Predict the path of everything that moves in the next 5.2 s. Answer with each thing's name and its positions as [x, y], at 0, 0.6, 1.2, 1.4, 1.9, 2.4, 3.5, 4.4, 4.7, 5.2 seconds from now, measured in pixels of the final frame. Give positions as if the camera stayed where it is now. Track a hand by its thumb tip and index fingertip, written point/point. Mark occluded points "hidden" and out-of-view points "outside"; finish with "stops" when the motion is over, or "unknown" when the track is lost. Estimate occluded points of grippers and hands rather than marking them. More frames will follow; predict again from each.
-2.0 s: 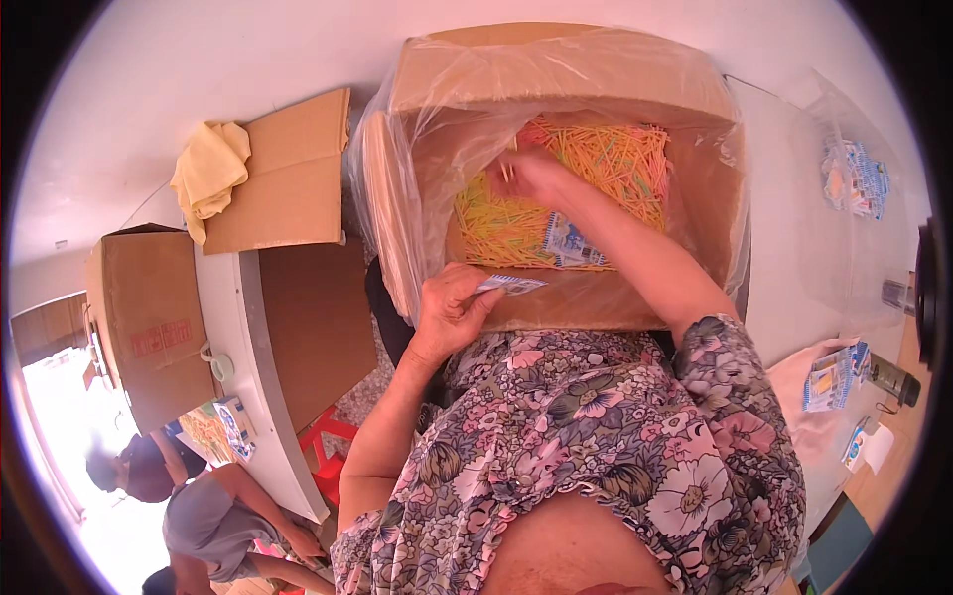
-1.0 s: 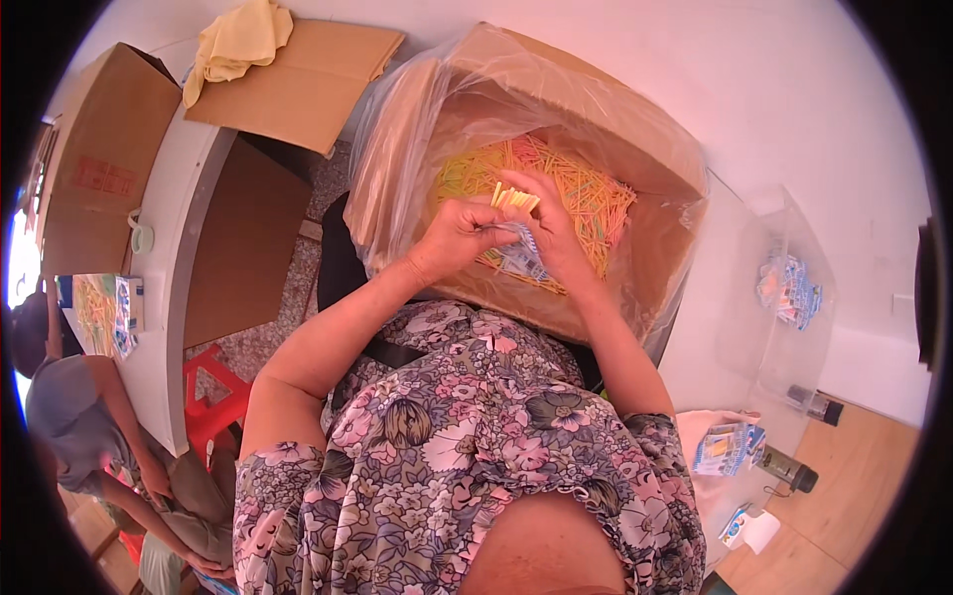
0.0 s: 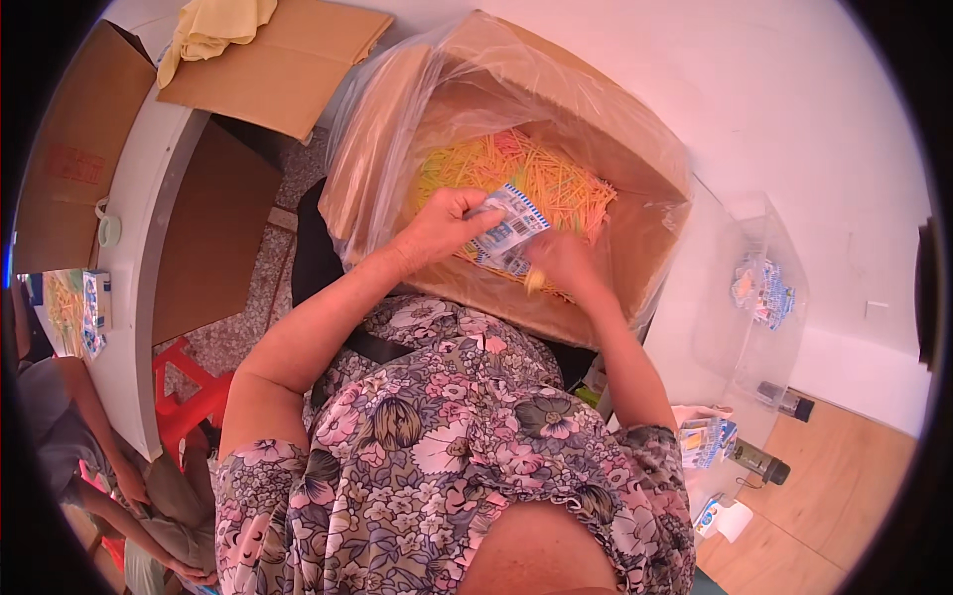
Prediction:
blue and clear plastic packet: [508, 220] [511, 233] [516, 233] [512, 224] [548, 253] [698, 446] stops
blue and clear plastic packet: [503, 257] [503, 257] [503, 257] [503, 257] [503, 257] [503, 257] [472, 251] [451, 270] stops
bunch of yellow sticks: [538, 274] [555, 220] [542, 203] [530, 211] hidden hidden hidden hidden hidden hidden
left hand: [498, 218]/[503, 221] [501, 234]/[506, 228] [501, 236]/[506, 232] [497, 228]/[502, 224] [485, 229]/[492, 223] [514, 248]/[515, 233] [468, 248]/[470, 241] [441, 257]/[438, 251] stops
right hand: [531, 246]/[541, 247] [541, 186]/[550, 203] [528, 168]/[553, 183] [516, 179]/[539, 191] [569, 271]/[581, 245] [702, 442]/[722, 436] [512, 229]/[513, 239] [445, 151]/[435, 140] [466, 157]/[458, 157] [488, 125]/[486, 128]

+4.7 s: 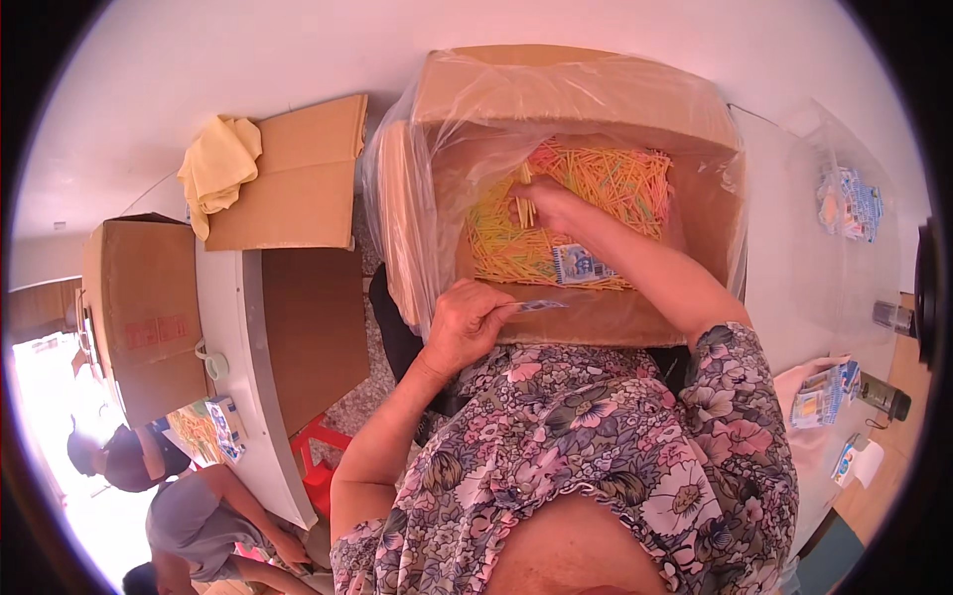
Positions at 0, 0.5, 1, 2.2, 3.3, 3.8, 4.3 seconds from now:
blue and clear plastic packet: [536, 305] [533, 304] [584, 275] [596, 310] [563, 250] [571, 261] [579, 254]
bunch of yellow sticks: [524, 201] [530, 186] [570, 224] [586, 228] [647, 261] [624, 286] [641, 292]
left hand: [512, 308]/[509, 304] [511, 304]/[507, 300] [565, 278]/[572, 271] [584, 303]/[587, 295] [543, 257]/[547, 254] [559, 262]/[564, 264] [562, 275]/[563, 264]
right hand: [508, 187]/[502, 188] [512, 147]/[512, 151] [546, 188]/[553, 222] [563, 210]/[575, 215] [620, 227]/[636, 243] [594, 271]/[593, 265] [610, 260]/[620, 271]

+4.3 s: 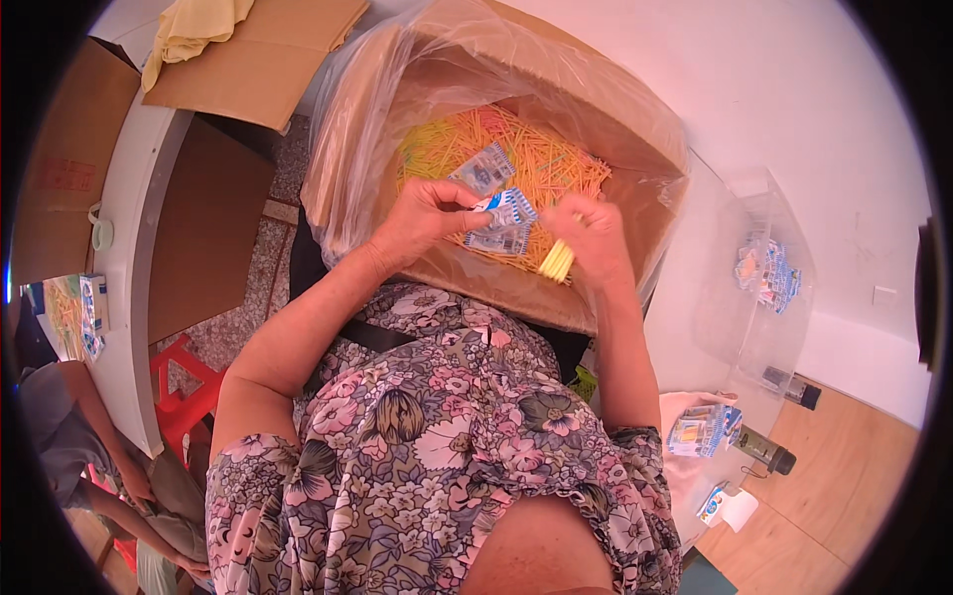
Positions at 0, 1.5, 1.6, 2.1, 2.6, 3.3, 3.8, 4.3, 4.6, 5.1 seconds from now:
blue and clear plastic packet: [503, 210] [702, 400] [692, 425] [697, 423] stops
blue and clear plastic packet: [497, 238] [497, 238] [497, 238] [497, 228] [504, 232] [461, 232] [456, 215] [455, 208] stops
bunch of yellow sticks: [560, 256] [709, 402] [695, 425] hidden hidden hidden hidden hidden hidden hidden
bunch of yellow sticks: hidden hidden hidden hidden hidden hidden hidden [438, 139] [462, 135] [471, 143]
left hand: [482, 222]/[486, 213] [471, 228]/[482, 209] [488, 216]/[493, 201] [483, 237]/[493, 207] [491, 230]/[505, 219] [441, 229]/[444, 228] [437, 209]/[440, 208] stops
right hand: [539, 216]/[545, 231] [719, 404]/[736, 397] [709, 425]/[725, 423] [719, 410]/[733, 404] [655, 337]/[669, 325] [452, 160]/[446, 152] [386, 122]/[375, 107] [449, 138]/[446, 128] [458, 101]/[451, 102] [464, 113]/[459, 127]

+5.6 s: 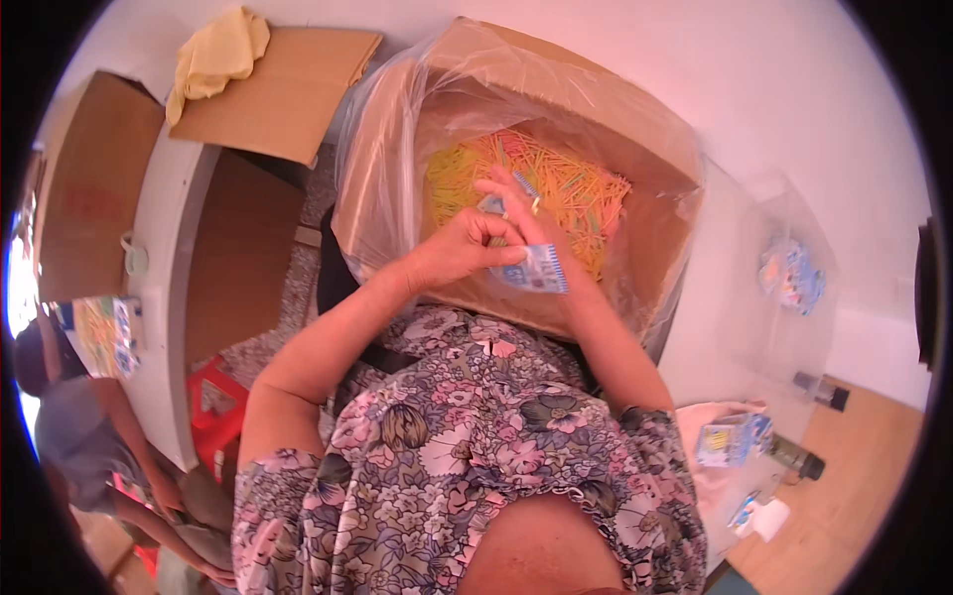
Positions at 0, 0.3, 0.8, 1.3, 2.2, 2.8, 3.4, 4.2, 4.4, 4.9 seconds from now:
blue and clear plastic packet: [532, 268] [515, 268] [526, 284] [519, 220] [526, 236] [534, 236] [725, 439] [721, 443] [729, 441] [729, 441]
blue and clear plastic packet: [509, 198] [509, 198] [509, 198] [509, 198] [509, 198] [509, 198] [509, 198] [516, 200] [518, 200] [579, 236]
bunch of yellow sticks: [532, 207] [507, 225] [538, 238] [591, 269] [592, 248] [521, 246] [719, 445] stops
left hand: [519, 255]/[521, 256] [518, 257]/[519, 252] [530, 269]/[527, 267] [509, 213]/[511, 226] [511, 229]/[513, 226] [511, 227]/[518, 226] [507, 255]/[520, 231] [494, 210]/[494, 176] [496, 200]/[495, 184] [547, 241]/[552, 235]
right hand: [496, 219]/[485, 190] [521, 215]/[508, 177] [551, 199]/[563, 217] [576, 230]/[584, 247] [574, 201]/[588, 228] [549, 222]/[558, 208] [740, 454]/[751, 442] [752, 429]/[763, 420] [738, 388]/[747, 377] [593, 261]/[599, 242]

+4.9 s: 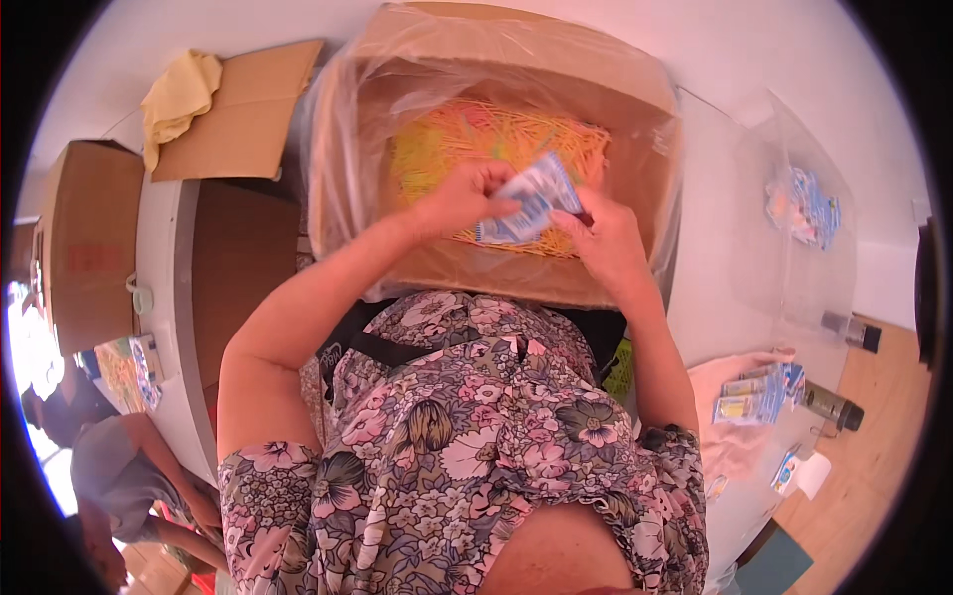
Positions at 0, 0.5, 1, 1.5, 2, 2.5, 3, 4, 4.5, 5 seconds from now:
blue and clear plastic packet: [538, 190] [454, 228] [443, 215] [454, 220] [473, 202] [460, 201] [461, 202] [443, 173] [441, 186] [456, 184]
bunch of yellow sticks: hidden hidden hidden [469, 118] [451, 152] [428, 160] [439, 153] [500, 199] [505, 225] [491, 163]
left hand: [519, 205]/[524, 197] [446, 238]/[452, 233] [443, 229]/[444, 232] [451, 227]/[455, 224] [480, 204]/[484, 202] [476, 196]/[473, 197] [477, 199]/[472, 197] [456, 172]/[462, 175] [461, 177]/[468, 178] [467, 190]/[471, 185]
right hand: [568, 216]/[573, 195] [446, 146]/[446, 140] [401, 116]/[387, 109] [470, 140]/[470, 136] [464, 168]/[460, 163] [453, 140]/[459, 151] [443, 154]/[460, 155] [493, 192]/[499, 193] [504, 213]/[505, 205] [495, 126]/[515, 147]

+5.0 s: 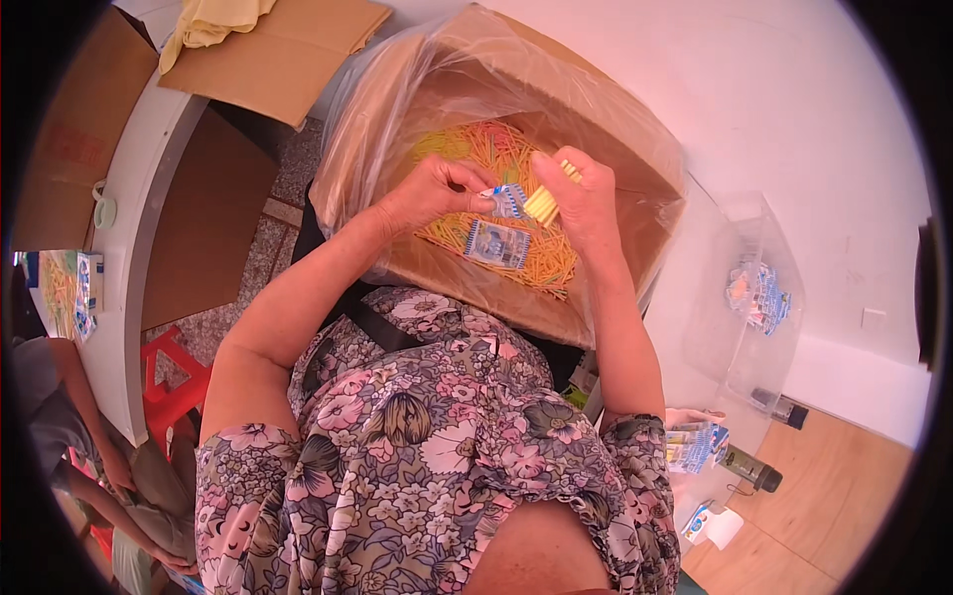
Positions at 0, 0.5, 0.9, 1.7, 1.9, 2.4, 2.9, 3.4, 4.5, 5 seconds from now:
blue and clear plastic packet: [502, 201] [499, 192] [637, 304] [691, 446] [688, 442] [691, 428] stops
blue and clear plastic packet: [496, 244] [496, 244] [496, 244] [496, 244] [496, 244] [507, 248] [545, 280] [486, 254] [492, 240] [487, 253]
bunch of yellow sticks: [549, 195] [496, 195] [630, 308] hidden hidden hidden [678, 443] hidden hidden hidden
bunch of green and yellow sticks: hidden hidden hidden hidden hidden hidden hidden hidden [530, 158] [511, 190]
left hand: [488, 206]/[492, 203] [490, 195]/[495, 198] [471, 198]/[478, 188] [490, 242]/[499, 221] [488, 245]/[497, 224] [501, 232]/[506, 226] [539, 265]/[538, 252] [476, 259]/[476, 250] [474, 248]/[473, 240] [468, 257]/[467, 251]
right hand: [542, 159]/[550, 183] [531, 163]/[533, 153] [628, 301]/[641, 279] [703, 429]/[716, 421] [695, 425]/[705, 416] [677, 392]/[683, 384] [602, 308]/[612, 299] [518, 186]/[527, 193] [525, 135]/[523, 139] [517, 145]/[510, 163]

